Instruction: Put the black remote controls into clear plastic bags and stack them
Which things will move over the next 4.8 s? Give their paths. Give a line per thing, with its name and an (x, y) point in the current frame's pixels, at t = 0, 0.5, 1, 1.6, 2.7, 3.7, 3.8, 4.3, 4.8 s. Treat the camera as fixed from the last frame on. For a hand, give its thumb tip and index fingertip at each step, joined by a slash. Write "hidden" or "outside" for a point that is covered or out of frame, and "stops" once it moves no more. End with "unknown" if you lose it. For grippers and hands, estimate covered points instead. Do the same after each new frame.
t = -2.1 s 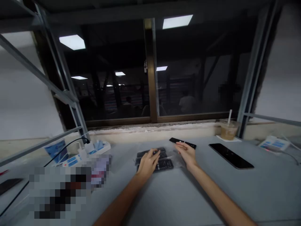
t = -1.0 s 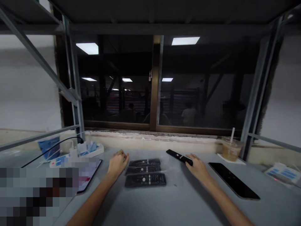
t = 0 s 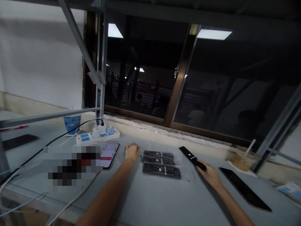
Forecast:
black remote control: (193, 158) (194, 160) (191, 164) (193, 154) (193, 156) (193, 162) (192, 161) (192, 163) (191, 164)
clear plastic bag: (133, 153) (147, 148) (145, 154) (144, 156) (147, 154) (149, 157) (149, 157) (149, 163) (148, 164)
left hand: (139, 147)/(139, 150) (155, 148)/(150, 147) (151, 152)/(154, 151) (156, 154)/(156, 152) (158, 154)/(161, 154) (168, 163)/(168, 155) (168, 166)/(170, 156) (169, 174)/(169, 164) (170, 175)/(168, 165)
right hand: (198, 167)/(196, 161) (200, 170)/(197, 160) (195, 171)/(190, 160) (202, 165)/(195, 151) (204, 155)/(206, 152) (205, 155)/(204, 156) (203, 154)/(203, 155) (199, 159)/(201, 155) (196, 160)/(200, 157)

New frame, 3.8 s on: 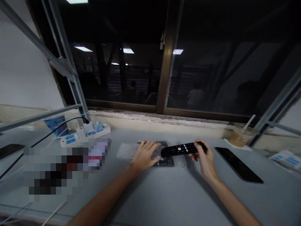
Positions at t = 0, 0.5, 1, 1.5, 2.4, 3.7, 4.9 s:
black remote control: (184, 149) (184, 151) (182, 153) (179, 153) (177, 150) hidden (206, 199)
clear plastic bag: (139, 151) (140, 156) (139, 158) (138, 158) (138, 156) (144, 162) (146, 162)
left hand: (160, 157)/(161, 147) (161, 164)/(160, 154) (162, 166)/(160, 155) (160, 163)/(158, 154) (159, 160)/(159, 151) (164, 161)/(163, 152) (167, 164)/(168, 153)
right hand: (195, 142)/(196, 142) (190, 147)/(193, 143) (187, 148)/(191, 144) (184, 150)/(188, 145) (179, 152)/(185, 139) unknown

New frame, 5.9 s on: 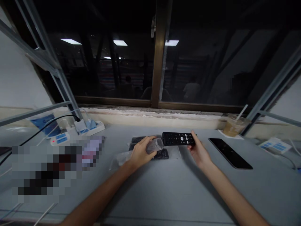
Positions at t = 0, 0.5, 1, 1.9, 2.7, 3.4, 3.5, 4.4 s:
black remote control: (179, 139) (181, 141) (172, 146) (171, 146) (149, 158) (147, 169) (147, 169) (147, 163)
clear plastic bag: (137, 155) (136, 156) (136, 155) (148, 147) (154, 157) (152, 168) (153, 168) (150, 163)
left hand: (153, 151)/(157, 139) (154, 152)/(157, 142) (158, 155)/(157, 147) (158, 153)/(157, 142) (167, 166)/(165, 150) (166, 174)/(168, 164) (166, 175)/(169, 165) (158, 154)/(152, 141)
right hand: (192, 132)/(191, 139) (194, 132)/(194, 134) (181, 137)/(180, 138) (183, 137)/(169, 138) (169, 155)/(164, 147) (181, 151)/(177, 144) (179, 147)/(175, 143) (163, 156)/(160, 145)

